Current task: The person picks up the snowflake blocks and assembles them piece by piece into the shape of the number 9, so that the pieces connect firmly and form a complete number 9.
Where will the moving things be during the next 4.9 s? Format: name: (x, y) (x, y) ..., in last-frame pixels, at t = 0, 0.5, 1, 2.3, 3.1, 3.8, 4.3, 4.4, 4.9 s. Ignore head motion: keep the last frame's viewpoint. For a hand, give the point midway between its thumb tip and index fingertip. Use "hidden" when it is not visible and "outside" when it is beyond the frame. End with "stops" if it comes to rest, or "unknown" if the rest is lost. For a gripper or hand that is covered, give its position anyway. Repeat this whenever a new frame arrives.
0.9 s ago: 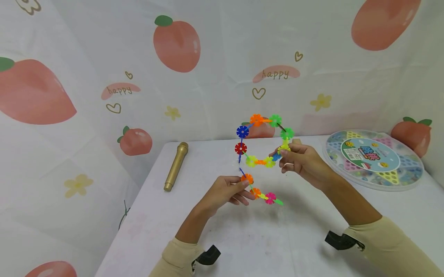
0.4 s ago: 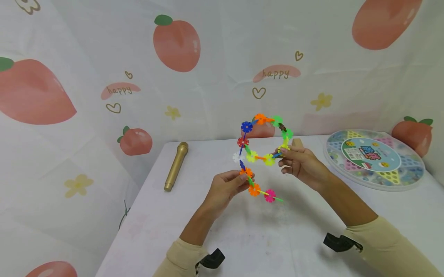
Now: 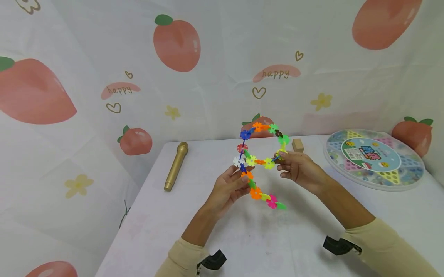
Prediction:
colorful snowflake block number 9: (260, 161) (260, 163) (258, 164) (251, 173) (257, 177) (264, 172) stops
left hand: (245, 170) (243, 166) (242, 165) (242, 164) (258, 173) (240, 173) (243, 171) (242, 171) (239, 170)
right hand: (278, 156) (275, 160) (273, 164) (266, 153) (256, 154) (267, 146) (270, 148) (271, 148) (274, 157)

